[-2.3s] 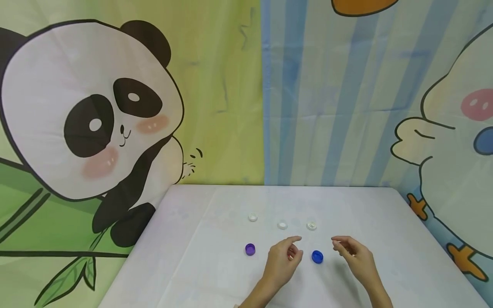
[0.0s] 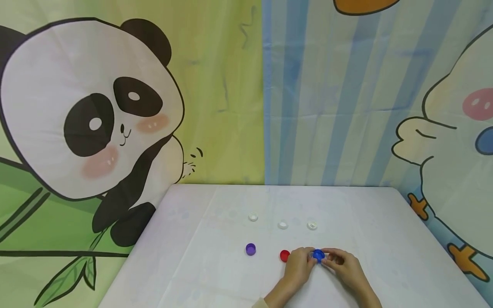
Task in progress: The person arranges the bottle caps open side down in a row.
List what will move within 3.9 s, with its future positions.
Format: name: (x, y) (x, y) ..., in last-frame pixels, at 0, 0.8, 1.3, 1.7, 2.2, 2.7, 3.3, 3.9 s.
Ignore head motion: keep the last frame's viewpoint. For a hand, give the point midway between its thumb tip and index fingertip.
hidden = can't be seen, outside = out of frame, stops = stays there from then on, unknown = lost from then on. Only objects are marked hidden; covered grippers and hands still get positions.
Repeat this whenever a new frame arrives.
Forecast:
blue bottle cap: (318, 255) (319, 243) (319, 242) (318, 243) (319, 242) (318, 243) (317, 243) (317, 239)
left hand: (315, 255) (316, 244) (315, 242) (314, 243) (314, 242) (314, 246) (313, 245) (312, 240)
right hand: (321, 258) (322, 245) (322, 243) (322, 244) (322, 244) (321, 246) (320, 246) (324, 244)

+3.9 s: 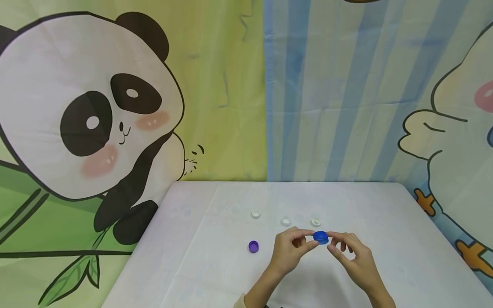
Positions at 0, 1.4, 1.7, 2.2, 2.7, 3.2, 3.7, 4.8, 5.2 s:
blue bottle cap: (320, 238) (323, 245) (323, 244) (322, 242) (322, 242) (322, 245) (323, 253) (323, 257) (324, 257)
left hand: (316, 240) (318, 248) (318, 246) (318, 246) (319, 244) (320, 248) (321, 256) (321, 258) (315, 252)
right hand: (327, 243) (324, 245) (324, 245) (324, 245) (324, 244) (323, 248) (324, 256) stops

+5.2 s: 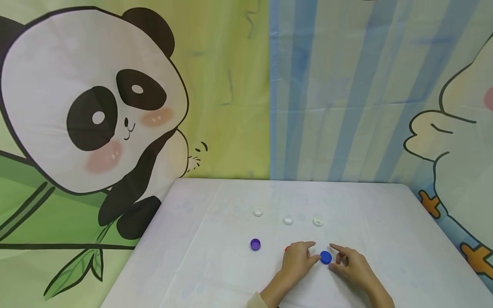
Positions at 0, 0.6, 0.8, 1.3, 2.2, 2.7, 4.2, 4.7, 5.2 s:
red bottle cap: (290, 252) (290, 252) (290, 252) (290, 252) (291, 253) (291, 252) (297, 237) (298, 238) (302, 289)
left hand: (317, 251) (291, 238) (287, 241) (285, 250) (286, 255) (287, 254) (293, 239) (293, 239) (280, 240)
right hand: (328, 257) (315, 247) (307, 248) (294, 253) (292, 255) (292, 255) (299, 241) (300, 241) (296, 246)

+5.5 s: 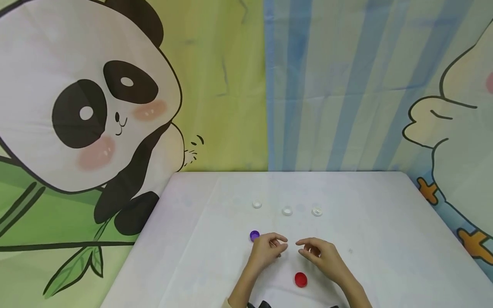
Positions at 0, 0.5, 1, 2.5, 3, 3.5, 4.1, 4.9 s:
red bottle cap: (300, 280) (300, 280) (302, 276) (298, 240) stops
left hand: (286, 246) (294, 280) (298, 279) (294, 241) stops
right hand: (297, 250) (303, 284) (302, 278) (300, 243) stops

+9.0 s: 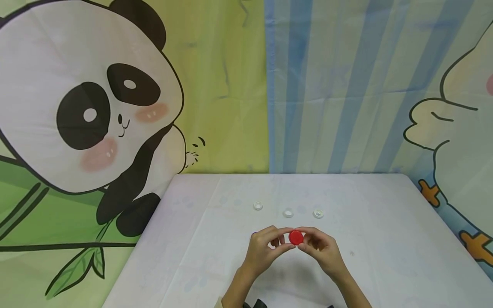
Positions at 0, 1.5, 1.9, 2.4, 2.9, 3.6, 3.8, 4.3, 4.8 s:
left hand: (292, 240) (286, 237) (286, 243) (287, 245) (284, 244) (260, 226) (253, 228) (250, 239) (251, 240)
right hand: (297, 240) (290, 238) (290, 243) (291, 245) (289, 247) (269, 235) (261, 236) (256, 238) (256, 239)

